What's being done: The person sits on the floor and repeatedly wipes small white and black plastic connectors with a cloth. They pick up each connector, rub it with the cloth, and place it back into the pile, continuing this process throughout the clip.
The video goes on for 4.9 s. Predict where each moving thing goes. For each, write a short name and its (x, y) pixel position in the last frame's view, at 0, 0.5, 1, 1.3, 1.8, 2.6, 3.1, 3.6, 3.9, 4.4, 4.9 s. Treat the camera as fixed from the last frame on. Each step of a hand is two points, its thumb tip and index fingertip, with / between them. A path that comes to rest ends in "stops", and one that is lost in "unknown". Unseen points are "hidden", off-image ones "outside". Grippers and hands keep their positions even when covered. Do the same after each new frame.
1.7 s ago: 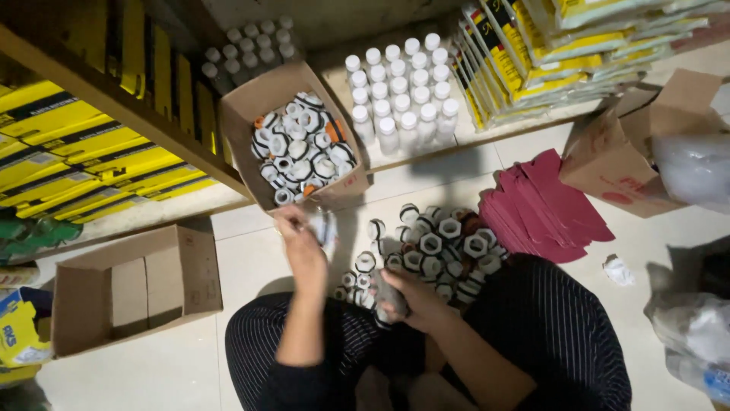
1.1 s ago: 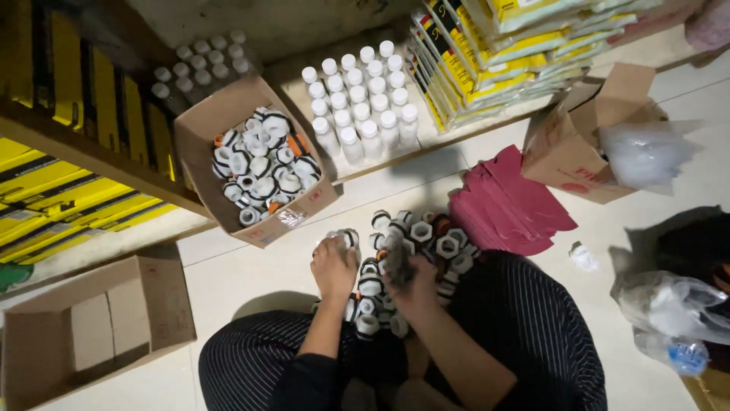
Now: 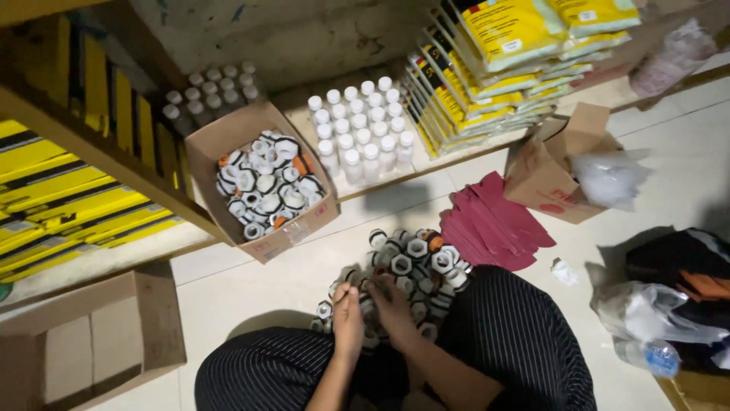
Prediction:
gray wiping cloth: (374, 285) (382, 289) (378, 294) (385, 294) (390, 295) (378, 305) (421, 267) (396, 270) (379, 289) (378, 291) (385, 286)
white and black plastic connector: (356, 284) (364, 303) (367, 294) (376, 297) (382, 301) (357, 283) (334, 235) (310, 186) stops
white and black plastic connector: hidden hidden hidden hidden hidden hidden hidden (350, 282) (360, 297) (359, 302) (367, 297)
left hand: (352, 290)/(360, 300) (348, 292)/(357, 285) (362, 293)/(364, 292) (365, 295)/(373, 295) (371, 302)/(372, 284) (350, 286)/(363, 278) (335, 280)/(323, 272) (359, 291)/(350, 281) (373, 314)/(366, 313) (370, 310)/(360, 275) (375, 311)/(362, 310)
right hand: (370, 284)/(369, 282) (371, 283)/(371, 282) (366, 291)/(367, 289) (383, 282)/(383, 287) (374, 271)/(383, 275) (369, 292)/(367, 293) (430, 253)/(416, 255) (388, 254)/(408, 257) (368, 281)/(371, 274) (360, 287)/(373, 273) (369, 282)/(371, 275)

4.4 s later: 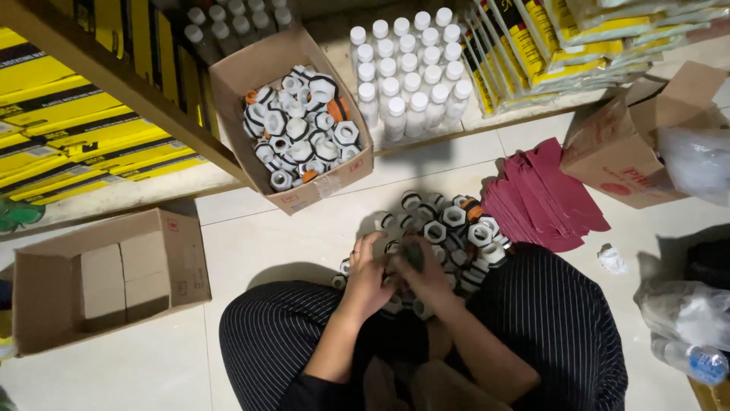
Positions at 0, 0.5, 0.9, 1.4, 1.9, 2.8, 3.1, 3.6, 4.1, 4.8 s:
gray wiping cloth: (411, 256) (419, 251) (422, 246) (416, 256) (423, 248) (408, 256) (422, 247) (413, 250) (408, 260) (406, 264)
white and black plastic connector: (389, 265) (397, 260) (401, 268) (395, 257) (397, 264) (382, 254) (408, 270) (390, 245) (391, 252) (392, 259)
left hand: (399, 275)/(392, 236) (404, 276)/(391, 273) (405, 280)/(391, 281) (408, 274)/(405, 251) (403, 276)/(389, 279) (391, 268)/(375, 275) (424, 285)/(393, 287) (385, 253)/(386, 240) (377, 242)/(387, 230) (382, 244)/(402, 244)
right hand: (393, 250)/(406, 235) (403, 246)/(404, 237) (407, 235)/(410, 234) (403, 247)/(403, 246) (399, 230)/(420, 232) (391, 253)/(396, 238) (403, 227)/(414, 228) (407, 251)/(411, 229) (401, 262)/(396, 244) (398, 259)/(404, 243)

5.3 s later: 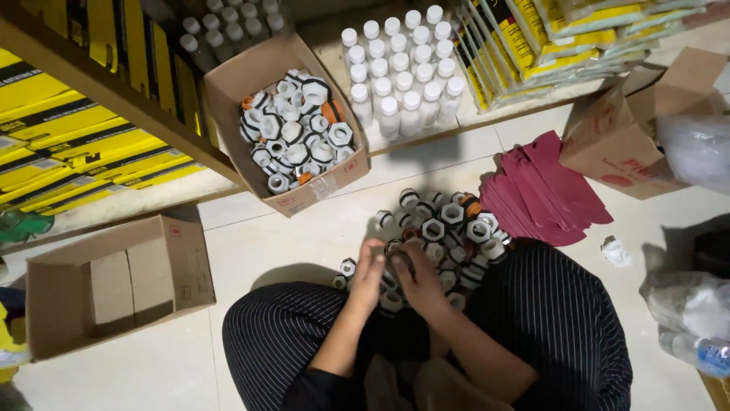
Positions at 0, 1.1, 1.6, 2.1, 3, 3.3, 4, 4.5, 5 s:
gray wiping cloth: (401, 261) (425, 235) (408, 247) (413, 251) (410, 241) (416, 239) (421, 259) (423, 241) (423, 239)
white and black plastic connector: hidden (361, 253) (388, 238) (391, 251) (396, 241) (396, 245) (410, 244) hidden hidden
left hand: (378, 254)/(382, 243) (365, 259)/(352, 244) (377, 234)/(378, 235) (380, 241)/(392, 230) (403, 247)/(407, 241) (400, 251)/(404, 248) (401, 249)/(406, 245) (331, 189)/(306, 154) (373, 257)/(367, 254)
right hand: (396, 253)/(392, 249) (432, 224)/(428, 229) (399, 245)/(409, 228) (400, 249)/(407, 235) (412, 227)/(417, 229) (380, 230)/(407, 224) (419, 239)/(417, 248) (424, 221)/(423, 230) (422, 220)/(423, 234)

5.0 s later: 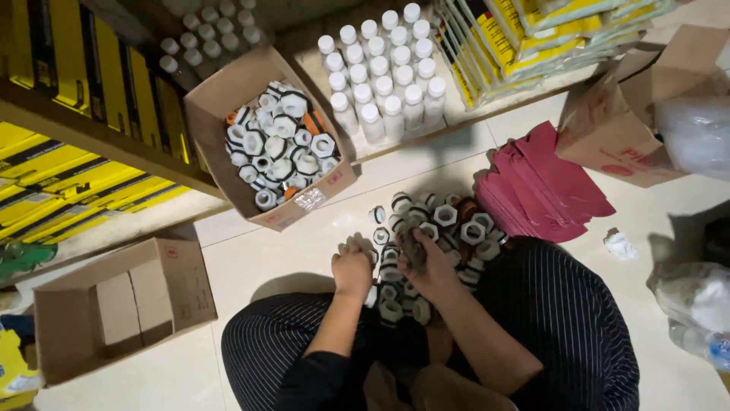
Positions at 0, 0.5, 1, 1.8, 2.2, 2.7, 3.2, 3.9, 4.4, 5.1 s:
gray wiping cloth: (412, 248) (405, 257) (405, 258) (409, 266) (400, 264) (409, 272) (406, 264) (435, 235) (419, 235) (393, 259)
white and black plastic connector: (358, 245) (384, 266) (385, 259) (394, 257) (385, 260) (393, 253) (384, 254) hidden hidden hidden
white and black plastic connector: hidden hidden hidden hidden hidden hidden hidden hidden (374, 232) (383, 255)
left hand: (369, 263)/(364, 260) (388, 276)/(380, 282) (400, 274)/(385, 272) (392, 263)/(396, 251) (391, 249)/(378, 267) (392, 255)/(390, 250) (389, 266)/(382, 241) (333, 199)/(309, 183) (380, 246)/(381, 235) (387, 250)/(392, 245)
right hand: (410, 228)/(411, 243) (396, 247)/(404, 243) (403, 243)/(407, 243) (402, 233)/(396, 246) (387, 243)/(394, 244) (409, 254)/(398, 266) (394, 245)/(397, 250) (448, 215)/(441, 235) (429, 228)/(414, 230) (392, 247)/(387, 235)

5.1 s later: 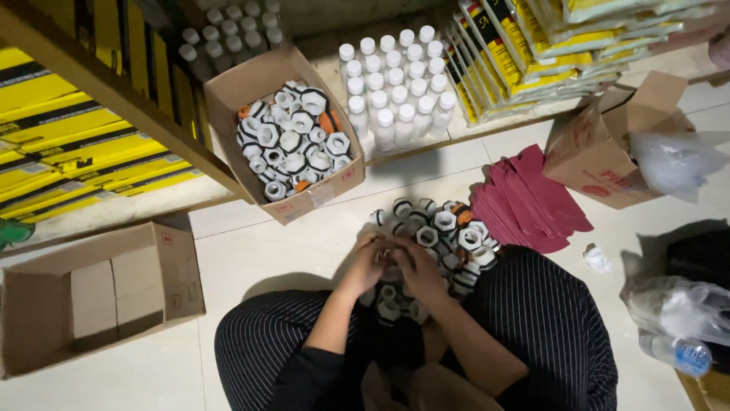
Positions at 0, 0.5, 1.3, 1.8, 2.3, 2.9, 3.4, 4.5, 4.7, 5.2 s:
gray wiping cloth: (397, 258) (414, 254) (408, 238) (405, 266) (422, 247) (407, 263) (440, 241) (462, 236) (460, 230) (424, 237)
white and black plastic connector: (384, 256) (409, 265) (398, 239) (393, 259) (394, 236) (400, 235) hidden hidden hidden hidden
white and black plastic connector: hidden hidden hidden hidden hidden hidden hidden hidden (403, 218) (402, 235)
left hand: (389, 251)/(394, 247) (402, 259)/(405, 260) (387, 235)/(394, 234) (392, 240)/(389, 240) (374, 231)/(383, 237) (396, 241)/(393, 226) (330, 184)/(301, 154) (407, 240)/(403, 222) (408, 234)/(409, 213) (394, 217)/(401, 231)
right hand: (398, 246)/(391, 235) (410, 238)/(403, 245) (408, 238)/(417, 231) (401, 268)/(401, 253) (427, 230)/(423, 237) (408, 240)/(398, 239) (444, 217)/(442, 228) (471, 216)/(468, 224) (468, 214)/(465, 222) (417, 232)/(420, 227)

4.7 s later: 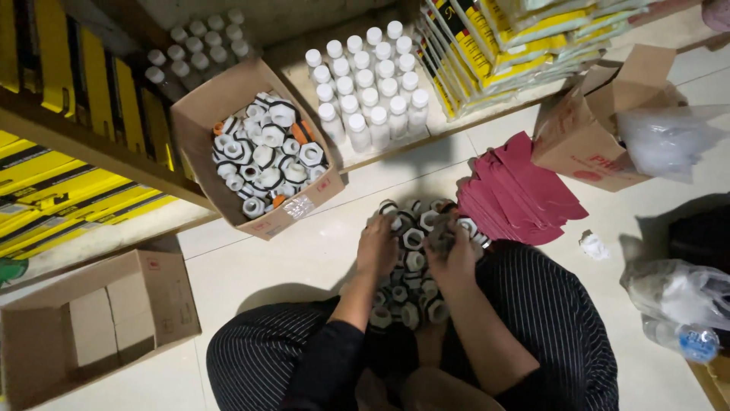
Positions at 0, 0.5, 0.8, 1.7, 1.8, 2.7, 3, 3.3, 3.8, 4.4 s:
gray wiping cloth: (441, 234) (405, 244) (383, 278) (387, 272) (389, 259) (384, 261) (392, 271) (390, 264) (440, 230) (409, 231)
white and black plastic connector: (388, 223) (382, 244) (370, 269) (366, 273) (365, 258) (370, 256) (370, 253) (263, 211) hidden hidden
white and black plastic connector: hidden hidden hidden hidden hidden hidden hidden hidden (377, 228) (360, 240)
left hand: (394, 239)/(393, 218) (372, 227)/(383, 239) (368, 253)/(369, 259) (364, 253)/(375, 260) (356, 244)/(371, 244) (370, 255)/(374, 253) (371, 261)/(367, 262) (281, 210)/(267, 205) (391, 240)/(383, 233) (372, 251)/(359, 235)
right hand: (448, 217)/(446, 225) (398, 240)/(401, 234) (379, 286)/(372, 262) (370, 277)/(383, 266) (384, 247)/(393, 244) (381, 257)/(375, 244) (388, 258)/(381, 263) (390, 247)/(383, 254) (451, 218)/(433, 224) (432, 220)/(414, 227)

